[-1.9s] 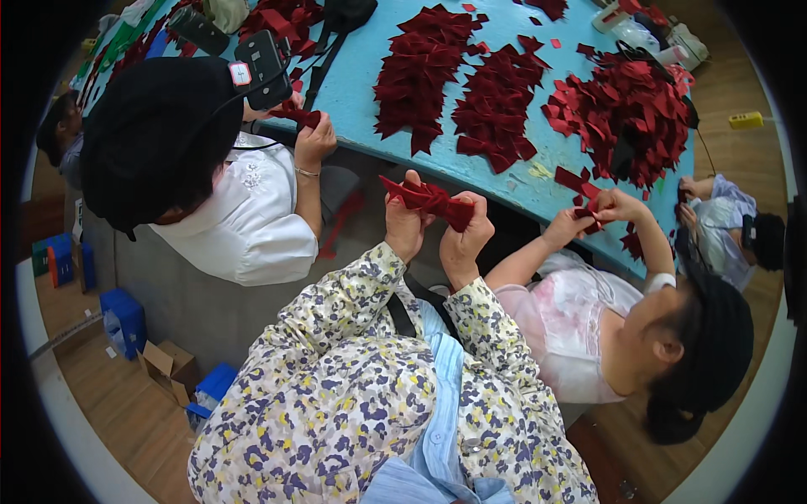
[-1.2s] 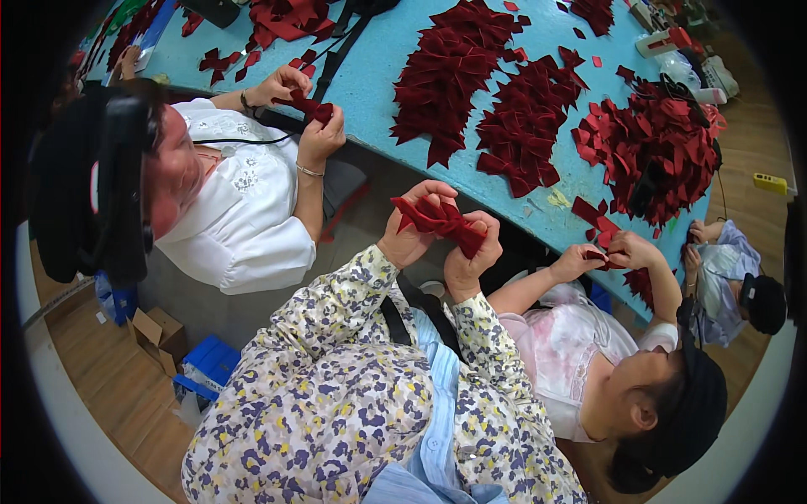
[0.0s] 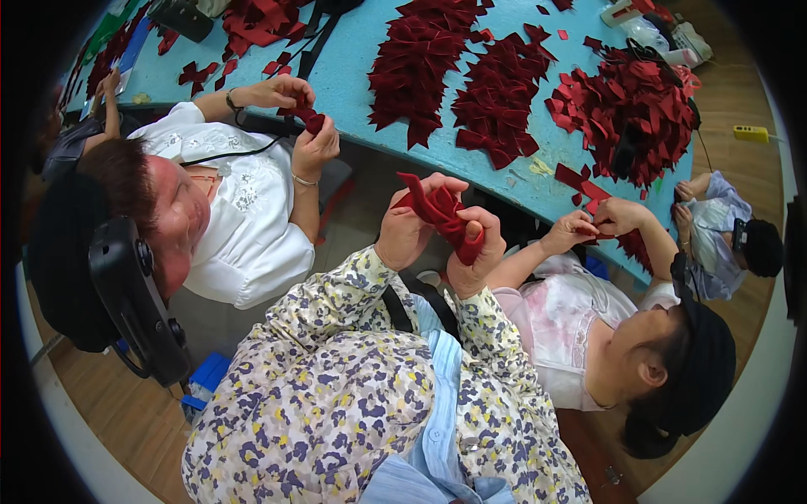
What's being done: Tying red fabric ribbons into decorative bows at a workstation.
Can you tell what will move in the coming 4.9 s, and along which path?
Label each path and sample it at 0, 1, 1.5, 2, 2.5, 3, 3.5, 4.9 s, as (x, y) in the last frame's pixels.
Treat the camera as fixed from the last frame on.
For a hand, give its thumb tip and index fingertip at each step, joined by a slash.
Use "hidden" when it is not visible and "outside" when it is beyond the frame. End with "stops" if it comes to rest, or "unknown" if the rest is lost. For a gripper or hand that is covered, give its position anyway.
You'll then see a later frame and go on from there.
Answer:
dark red velvet bow: (445, 218) (453, 221) (458, 221) (466, 220) (395, 238) (353, 256) (361, 257) (450, 218)
left hand: (444, 208)/(457, 185) (458, 209)/(458, 193) (459, 205)/(454, 192) (462, 210)/(459, 193) (395, 233)/(393, 208) (359, 255)/(349, 225) (363, 248)/(355, 229) (436, 194)/(428, 170)
right hand: (469, 224)/(460, 212) (480, 232)/(470, 218) (483, 231)/(475, 216) (492, 232)/(484, 214) (417, 252)/(416, 233) (377, 270)/(375, 245) (391, 266)/(384, 246) (479, 220)/(464, 210)

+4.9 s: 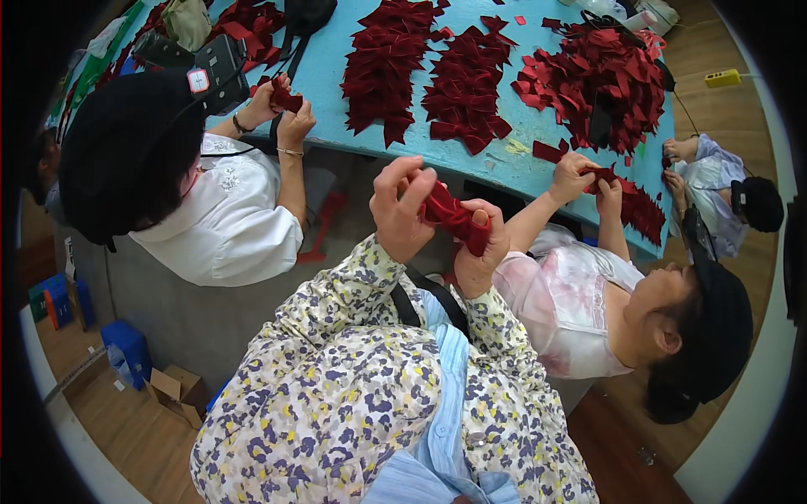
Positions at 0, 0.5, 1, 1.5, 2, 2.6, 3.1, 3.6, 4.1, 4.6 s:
dark red velvet bow: (451, 214) (471, 215) (481, 212) (493, 217) (512, 266) (534, 241) (545, 232) (532, 250) (500, 267) (516, 275)
left hand: (437, 190)/(427, 167) (445, 199)/(464, 172) (452, 196)/(458, 162) (477, 197)/(467, 160) (483, 235)/(472, 213) (537, 214)/(527, 154) (541, 195)/(548, 148) (486, 168)/(459, 160) (452, 173)/(399, 172) (475, 181)/(440, 182)
right hand: (479, 215)/(466, 206) (482, 210)/(486, 196) (492, 218)/(505, 200) (509, 214)/(518, 197) (549, 256)/(527, 235) (545, 243)/(537, 242) (574, 235)/(548, 223) (572, 243)/(555, 228) (562, 260)/(540, 236) (575, 286)/(550, 239)

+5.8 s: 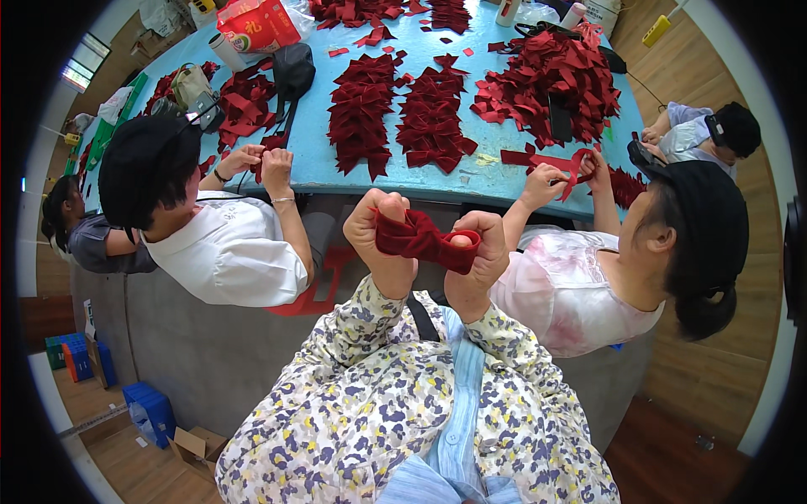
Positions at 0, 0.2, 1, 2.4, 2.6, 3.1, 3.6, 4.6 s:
dark red velvet bow: (426, 242) (431, 241) (465, 231) (529, 229) (546, 231) (578, 224) (571, 220) (542, 201)
left hand: (394, 196)/(391, 227) (401, 194)/(394, 227) (440, 187)/(429, 217) (508, 167)/(503, 198) (534, 173)/(521, 200) (586, 188)/(538, 195) (561, 165)/(539, 196) (536, 165)/(535, 184)
right hand: (438, 234)/(462, 228) (446, 229)/(466, 225) (490, 217)/(491, 216) (534, 227)/(541, 197) (556, 228)/(550, 209) (596, 225)/(584, 213) (599, 225)/(582, 206) (558, 207)/(546, 205)

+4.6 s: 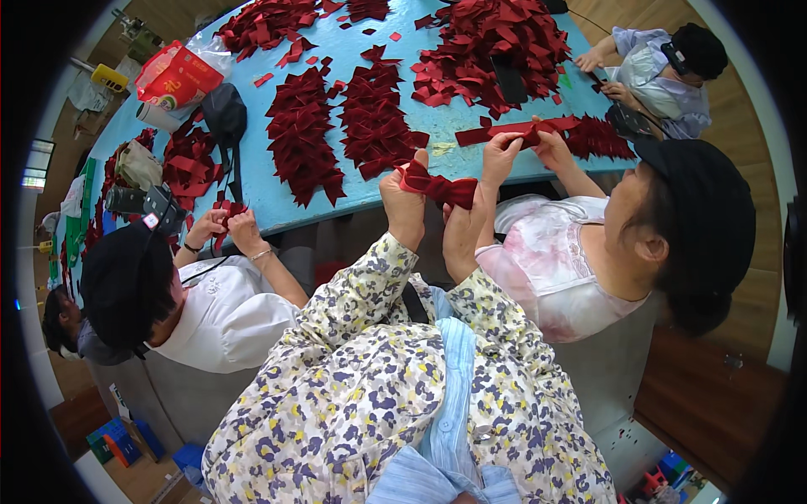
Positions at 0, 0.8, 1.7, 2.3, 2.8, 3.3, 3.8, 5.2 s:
dark red velvet bow: (438, 188) (475, 200) (455, 202) (448, 203) (430, 201) (416, 203) (406, 211) (414, 145)
left hand: (416, 155)/(423, 173) (465, 179)/(462, 178) (444, 204)/(449, 195) (431, 201)/(441, 198) (420, 198)/(440, 193) (409, 201)/(420, 194) (410, 209)/(420, 203) (421, 144)/(421, 142)
right hand: (459, 188)/(448, 189) (492, 197)/(480, 198) (469, 204)/(463, 195) (465, 198)/(453, 194) (439, 205)/(446, 192) (422, 211)/(435, 193) (421, 216)/(441, 199) (419, 160)/(428, 136)

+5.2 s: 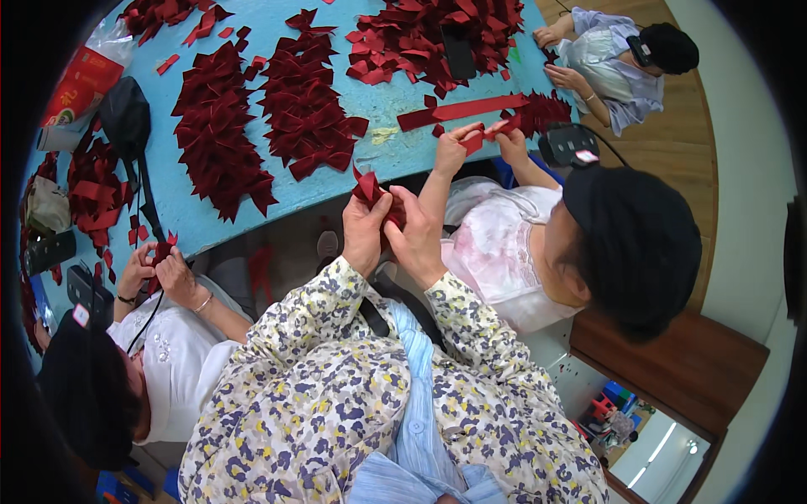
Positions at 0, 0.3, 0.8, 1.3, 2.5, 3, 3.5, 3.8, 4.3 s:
dark red velvet bow: (377, 200) (374, 167) (386, 141) (416, 128) (427, 126) (415, 126) (425, 118) (450, 125) (472, 120)
red ribbon strip: (478, 139) (478, 139) (478, 139) (478, 139) (464, 124) (461, 121) (462, 122) (475, 115) (488, 107)
left hand: (387, 199)/(386, 194) (380, 170)/(377, 161) (396, 141)/(392, 136) (423, 127)/(424, 124) (439, 127)/(435, 128) (424, 128)/(423, 129) (432, 122)/(428, 120) (452, 124)/(448, 114) (469, 121)/(470, 105)
right hand: (385, 221)/(396, 187) (380, 185)/(383, 150) (404, 154)/(401, 124) (494, 90)/(490, 91) (473, 115)/(470, 108) (453, 123)/(453, 103) (455, 117)/(451, 106) (467, 108)/(471, 101) (488, 100)/(491, 95)

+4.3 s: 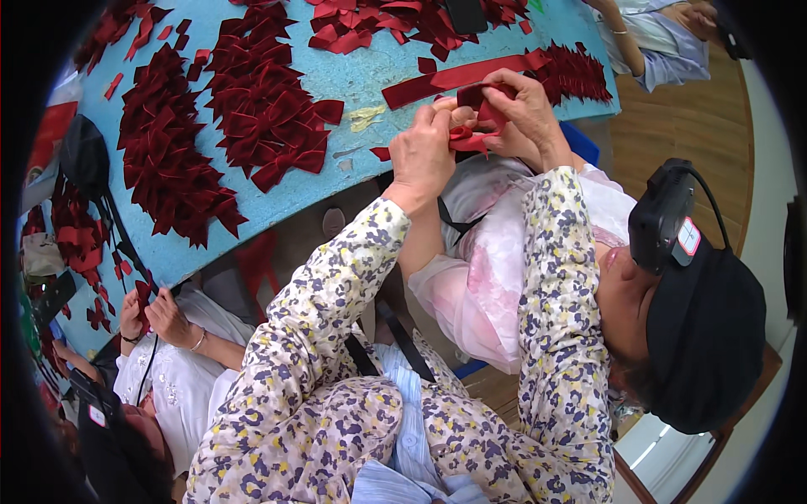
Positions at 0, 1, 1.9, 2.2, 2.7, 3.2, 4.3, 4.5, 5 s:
dark red velvet bow: (454, 140) (443, 92) (438, 91) (439, 91) (432, 103) (427, 104) (391, 168) (401, 275) (371, 460)
red ribbon strip: (485, 103) (478, 104) (468, 102) (465, 82) (468, 96) (469, 88) (449, 123) stops
left hand: (449, 141)/(450, 114) (461, 104)/(462, 91) (446, 101)/(443, 88) (456, 102)/(452, 92) (447, 111)/(446, 113) (449, 114)/(446, 115) (420, 158)/(412, 149) (405, 263)/(416, 243) (375, 466)/(388, 451)
right hand: (483, 103)/(487, 92) (485, 85)/(475, 79) (466, 98)/(462, 89) (477, 73)/(473, 66) (480, 107)/(480, 96) (496, 80)/(496, 63) (476, 178)/(485, 170) (481, 279)/(485, 259) (389, 451)/(388, 439)

